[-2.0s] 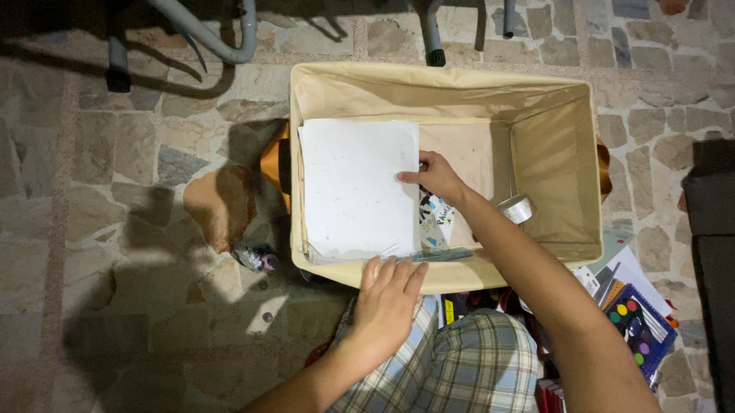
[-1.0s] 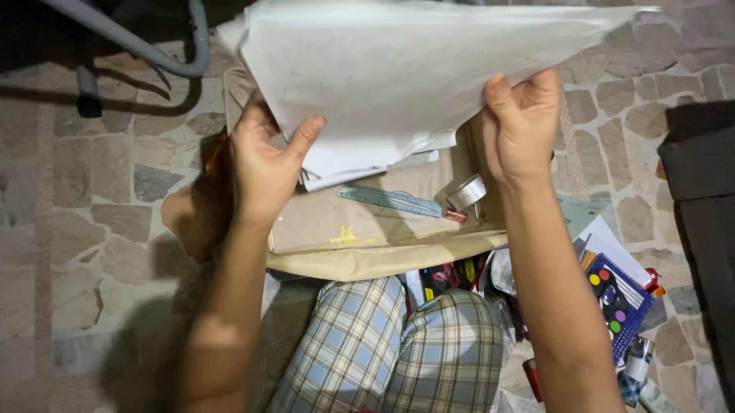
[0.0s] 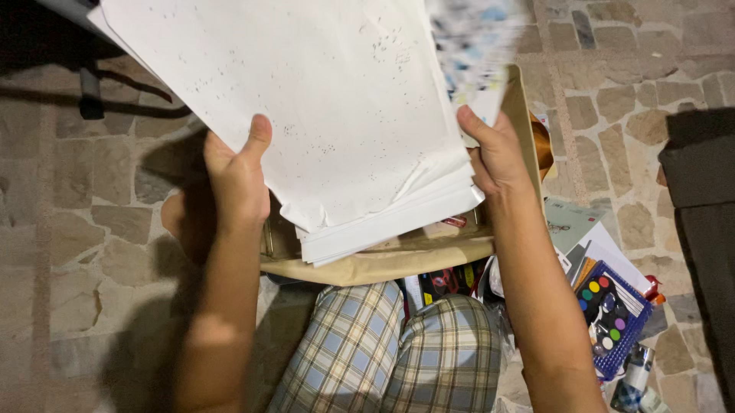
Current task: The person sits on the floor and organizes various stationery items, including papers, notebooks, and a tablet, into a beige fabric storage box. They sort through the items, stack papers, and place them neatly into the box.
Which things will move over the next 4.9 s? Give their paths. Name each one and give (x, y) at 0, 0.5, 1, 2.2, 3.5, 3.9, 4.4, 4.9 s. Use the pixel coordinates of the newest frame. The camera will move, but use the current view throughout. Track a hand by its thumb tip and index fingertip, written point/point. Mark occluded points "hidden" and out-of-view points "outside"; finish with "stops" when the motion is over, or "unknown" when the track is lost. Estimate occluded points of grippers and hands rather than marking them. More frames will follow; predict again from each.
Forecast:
stack of speckled white papers: (322, 115) (276, 100) (416, 80) (684, 181) (560, 195) (606, 191) stops
white card with bold lettering: (477, 52) (536, 56) (492, 101) outside (599, 186) (589, 186) (570, 187) (570, 187)
translucent blue ruler: (374, 215) (374, 215) hidden (418, 187) (491, 138) (596, 138) (733, 206) (641, 214)
round silver tin with orange centre: (469, 196) (469, 196) (469, 196) (469, 196) (517, 121) (611, 145) (720, 243) (656, 237)
left hand: (262, 118)/(247, 96) (246, 131)/(228, 116) (359, 101)/(357, 87) (412, 208)/(402, 196) (492, 128)/(499, 124) (604, 153)/(610, 146) (699, 219)/(698, 198) (634, 227)/(626, 199)
right hand: (465, 110)/(455, 96) (525, 108)/(522, 104) (492, 125)/(496, 113) (734, 247)/outside (579, 206)/(596, 203) (631, 191)/(650, 175) (725, 241)/outside (649, 232)/(672, 224)

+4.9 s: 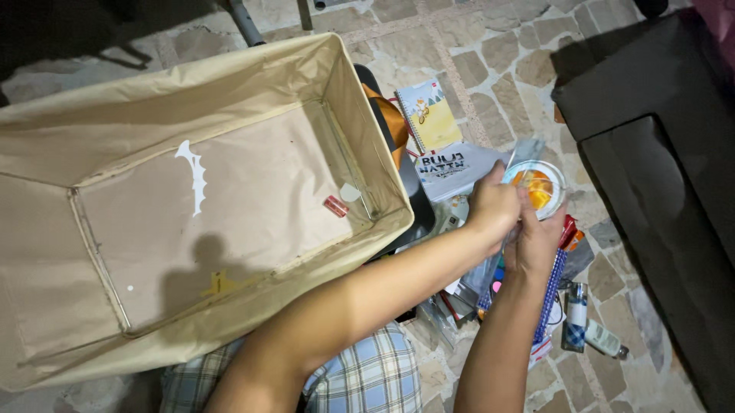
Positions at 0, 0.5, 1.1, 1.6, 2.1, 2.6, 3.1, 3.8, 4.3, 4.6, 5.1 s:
translucent blue ruler: (514, 172) (437, 173) hidden hidden hidden hidden hidden hidden hidden hidden hidden
round silver tin with orange centre: (534, 189) (454, 154) hidden hidden hidden hidden hidden hidden (431, 174) stops
small red-pink sharpener: (335, 206) (335, 206) (335, 206) (361, 185) (391, 161) (425, 133) (478, 211) hidden hidden hidden hidden
beige fabric storage box: (201, 212) (201, 212) (200, 205) (233, 201) (244, 197) (234, 220) (250, 215) (230, 211) (268, 212) stops
left hand: (513, 186)/(502, 158) (371, 298)/(356, 246) (338, 335)/(322, 281) (359, 322)/(345, 265) (363, 313)/(348, 258) (364, 322)/(350, 268) (348, 324)/(348, 268) (364, 333)/(371, 281) outside/(440, 387) outside/(417, 379) outside/(439, 388)
right hand: (523, 190)/(543, 174) (443, 155)/(473, 142) (459, 128)/(490, 110) (326, 232)/(328, 205) (350, 207)/(347, 200) (410, 156)/(423, 135) (471, 212)/(485, 209) (432, 301)/(439, 286) (486, 383)/(490, 369) outside (539, 342)/(543, 332)

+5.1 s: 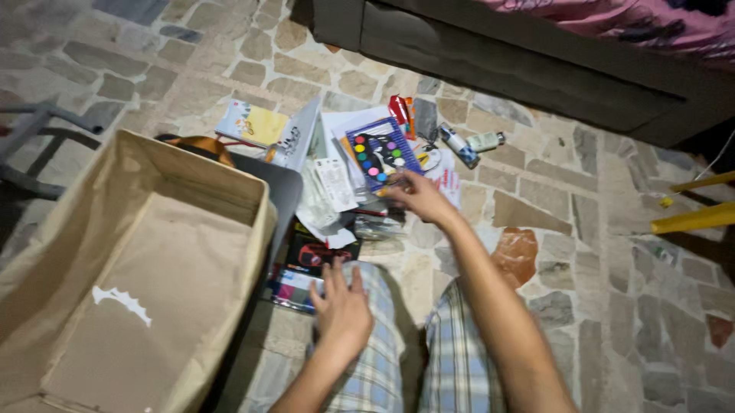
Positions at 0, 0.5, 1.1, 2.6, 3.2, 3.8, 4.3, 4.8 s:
blue notebook stack with paint palette: (382, 154) (382, 154) (407, 169) (398, 181) (397, 182) (397, 181) stops
left hand: (365, 297)/(354, 270) (429, 279)/(414, 257) (427, 207)/(396, 188) (388, 186)/(378, 200) (388, 185)/(378, 198) (392, 182)/(379, 194) (384, 189)/(368, 188) (375, 191)/(372, 186)
right hand: (390, 192)/(390, 185) (444, 200)/(442, 194) (442, 188)/(446, 181) (407, 190)/(416, 184) (406, 194)/(414, 186) (408, 189)/(417, 187) (412, 192)/(418, 191) (421, 180)/(422, 181)

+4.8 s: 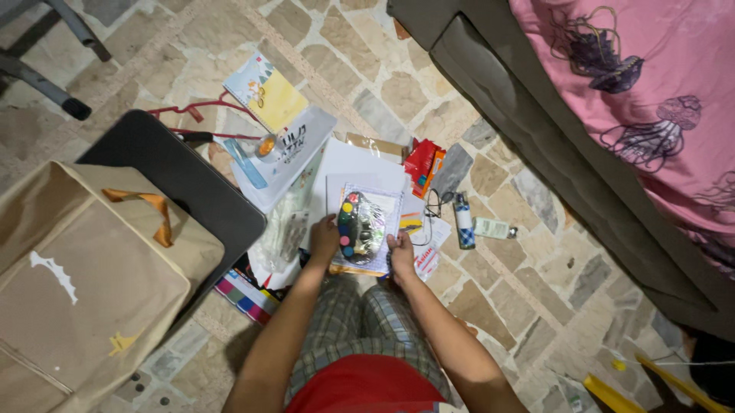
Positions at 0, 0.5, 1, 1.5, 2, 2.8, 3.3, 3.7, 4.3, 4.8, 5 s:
blue notebook stack with paint palette: (365, 229) (361, 222) (364, 218) (372, 219) (387, 219) (367, 213) (370, 221) (393, 264) (446, 311) (437, 268) (439, 268)
small lined paper pad: (339, 197) (332, 198) (335, 197) (337, 199) (341, 212) hidden hidden hidden (384, 238) (376, 226) (374, 232)
left hand: (334, 223)/(336, 211) (345, 232)/(333, 214) (338, 231)/(334, 211) (333, 226)/(322, 207) (339, 208)/(323, 215) (353, 215)/(343, 227) (359, 224)/(345, 223) (381, 260)/(372, 245) (427, 285)/(405, 256) (373, 237)/(334, 223) (374, 245)/(336, 232)
right hand: (387, 232)/(389, 231) (367, 229)/(385, 223) (368, 230)/(382, 219) (377, 232)/(385, 221) (399, 234)/(398, 221) (364, 233)/(383, 223) (374, 234)/(380, 225) (390, 272)/(385, 262) (439, 304)/(430, 292) (431, 270)/(435, 258) (433, 267)/(439, 256)

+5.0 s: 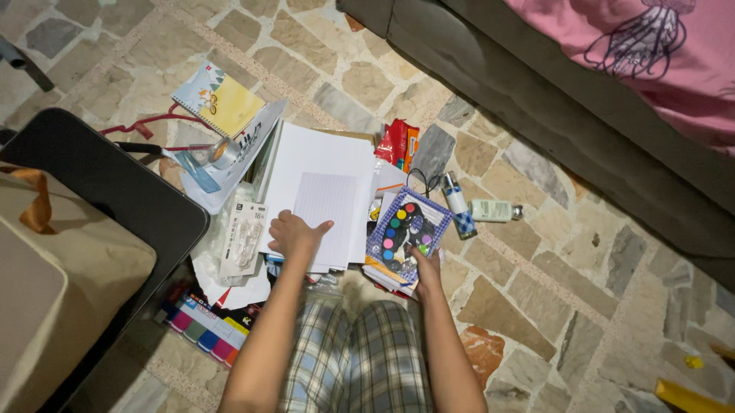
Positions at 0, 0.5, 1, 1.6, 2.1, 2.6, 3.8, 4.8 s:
blue notebook stack with paint palette: (408, 237) (407, 239) (406, 210) stops
small lined paper pad: (326, 208) (337, 212) (411, 259) (408, 254) (399, 248) stops
stack of clean white paper: (319, 192) (319, 192) (319, 192) (317, 185) (323, 191) (325, 192) (349, 170) (328, 160)
left hand: (331, 226)/(286, 218) (336, 232)/(306, 216) (356, 229)/(341, 215) (351, 217)/(323, 196) (322, 208)/(317, 203) (306, 214)/(286, 197) (297, 194)/(284, 175) (269, 194)/(264, 189)
right hand: (410, 249)/(417, 238) (383, 237)/(398, 221) (418, 257)/(425, 249) (407, 254)/(438, 236) (339, 231)/(344, 216) (342, 212)/(358, 200) (366, 216)/(378, 201) (355, 186)/(359, 176)

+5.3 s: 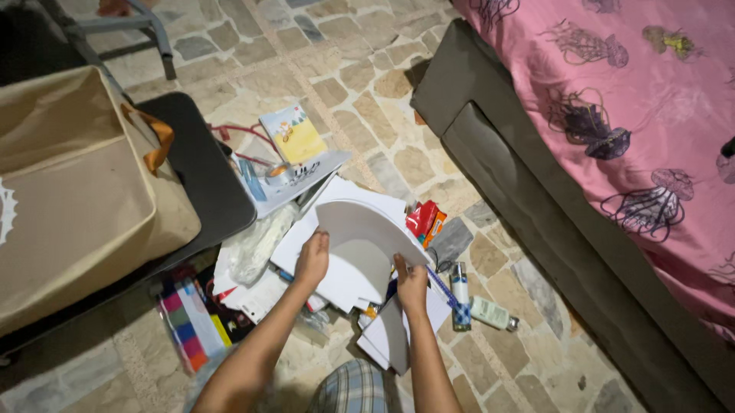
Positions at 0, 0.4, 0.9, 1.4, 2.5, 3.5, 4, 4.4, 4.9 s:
stack of clean white paper: (370, 239) (355, 203) (181, 181) (195, 165) (189, 156) (124, 136) (115, 147) stops
stack of plain white paper: (333, 258) (333, 258) (333, 258) (333, 258) (333, 258) (333, 258) (333, 258) (344, 241) (344, 250)
left hand: (325, 236)/(325, 234) (260, 231)/(264, 227) (143, 208)/(152, 188) (191, 196)/(208, 192) (183, 173)/(175, 163) (131, 162)/(112, 131) (311, 263)/(297, 244) (320, 248)/(292, 229) (309, 258)/(293, 238)
right hand: (397, 256)/(397, 256) (373, 241)/(374, 243) (52, 170)/(60, 140) (117, 144)/(112, 128) (127, 158)/(131, 128) (193, 183)/(209, 165) (379, 277)/(396, 271) (371, 278)/(379, 273) (366, 288)/(375, 290)

